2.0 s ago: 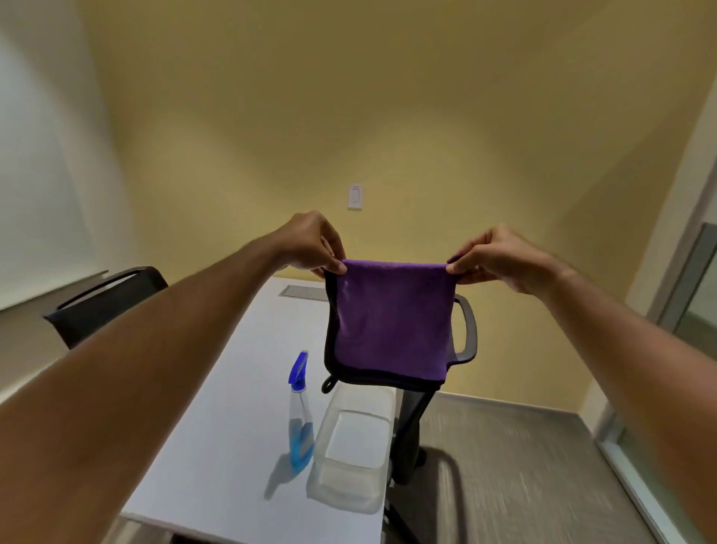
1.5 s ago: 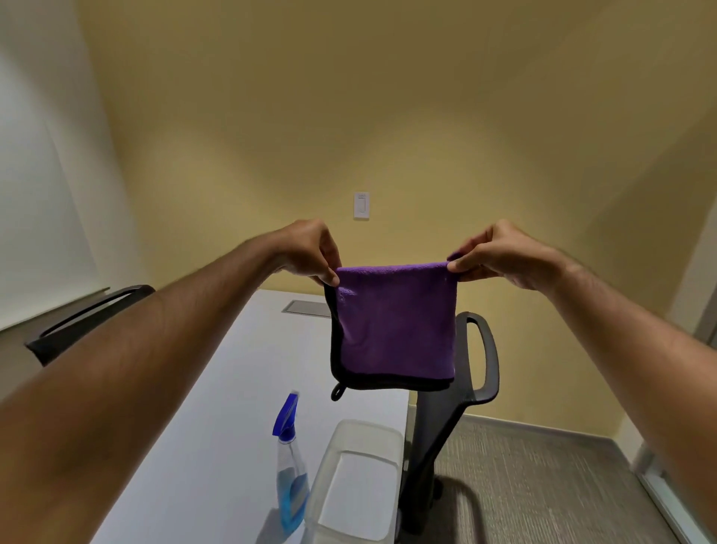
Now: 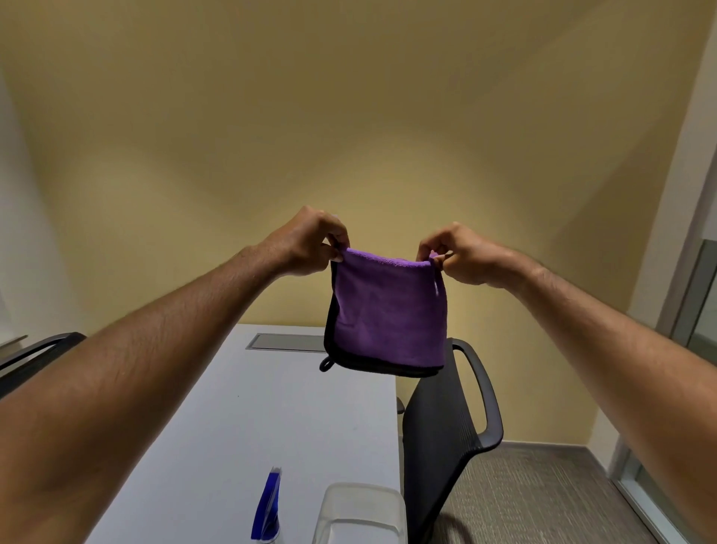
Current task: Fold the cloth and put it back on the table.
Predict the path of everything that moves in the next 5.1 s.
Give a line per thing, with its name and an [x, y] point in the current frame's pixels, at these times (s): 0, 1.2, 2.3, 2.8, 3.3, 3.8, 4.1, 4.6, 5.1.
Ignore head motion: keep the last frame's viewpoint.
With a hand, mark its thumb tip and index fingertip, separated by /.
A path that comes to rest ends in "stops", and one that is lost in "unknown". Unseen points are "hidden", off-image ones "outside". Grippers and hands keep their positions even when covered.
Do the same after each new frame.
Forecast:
purple cloth with black trim: [388, 313] [379, 303] [363, 302] [350, 293] [347, 330] [350, 387] [354, 413] [361, 447] [374, 483]
left hand: [331, 256]/[342, 253] [363, 244]/[373, 238] [339, 247]/[351, 236] [323, 240]/[329, 232] [293, 310]/[307, 286] [314, 364]/[321, 358] [320, 401]/[325, 390] [332, 425]/[331, 422] [348, 463]/[342, 456]
right hand: [440, 261]/[419, 275] [400, 231]/[387, 240] [391, 314]/[389, 280] [365, 328]/[364, 311] [381, 345]/[378, 337] [388, 383]/[383, 376] [385, 404]/[381, 398] [386, 438]/[391, 433] [390, 476]/[398, 478]

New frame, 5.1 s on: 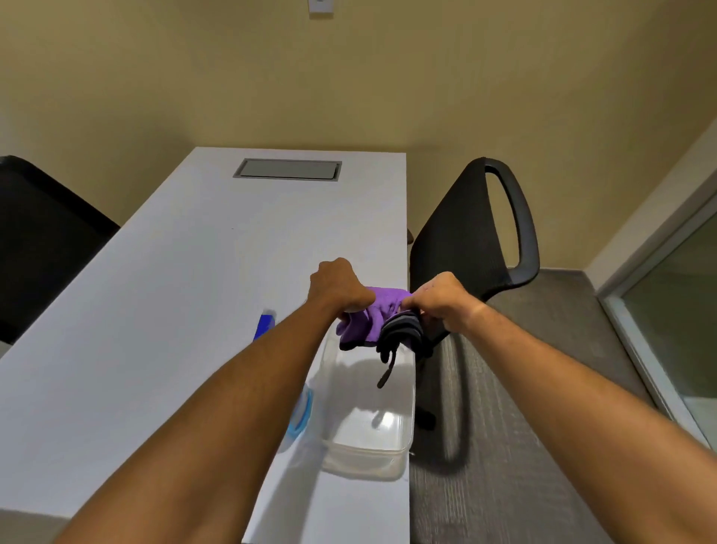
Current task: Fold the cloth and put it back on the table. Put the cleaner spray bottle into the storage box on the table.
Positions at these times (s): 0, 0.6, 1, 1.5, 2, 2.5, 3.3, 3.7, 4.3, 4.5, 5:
purple cloth with black trim: [383, 317] [373, 339] [377, 338] [373, 344] stops
clear spray bottle with blue nozzle: [295, 395] [295, 395] [295, 395] [295, 395] [295, 395] [295, 395] [295, 395] [295, 395] [288, 384] [287, 384] [281, 366]
left hand: [354, 301]/[348, 294] [347, 330]/[343, 324] [368, 343]/[357, 305] [381, 344]/[357, 291] [379, 364]/[358, 305] [366, 430]/[341, 356] [254, 481]/[224, 403] [252, 405]/[261, 361] [272, 381]/[288, 367] [268, 383]/[284, 370] [261, 375]/[274, 351]
right hand: [401, 312]/[410, 313] [398, 333]/[399, 337] [392, 334]/[398, 311] [374, 333]/[402, 294] [366, 346]/[402, 301] [351, 407]/[392, 347] [271, 473]/[323, 405] [252, 411]/[296, 386] [258, 398]/[294, 393] [259, 399]/[293, 395] [259, 393]/[293, 369]

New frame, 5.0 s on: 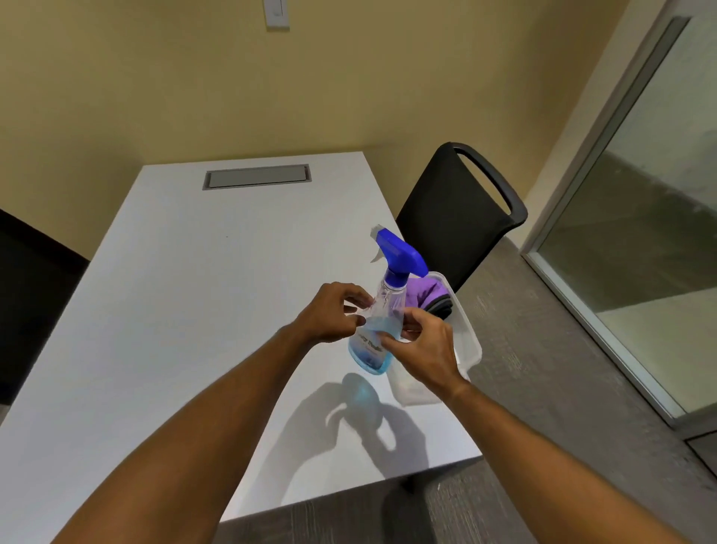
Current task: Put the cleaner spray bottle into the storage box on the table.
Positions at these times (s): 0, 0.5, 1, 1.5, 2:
clear spray bottle with blue nozzle: [385, 311] [444, 283] [448, 314] [436, 330] [438, 329]
left hand: [371, 322]/[373, 302] [430, 306]/[430, 275] [444, 343]/[439, 315] [436, 355]/[428, 328] [434, 356]/[429, 327]
right hand: [379, 333]/[395, 311] [455, 306]/[450, 280] [462, 335]/[450, 310] [450, 351]/[437, 325] [449, 351]/[439, 328]

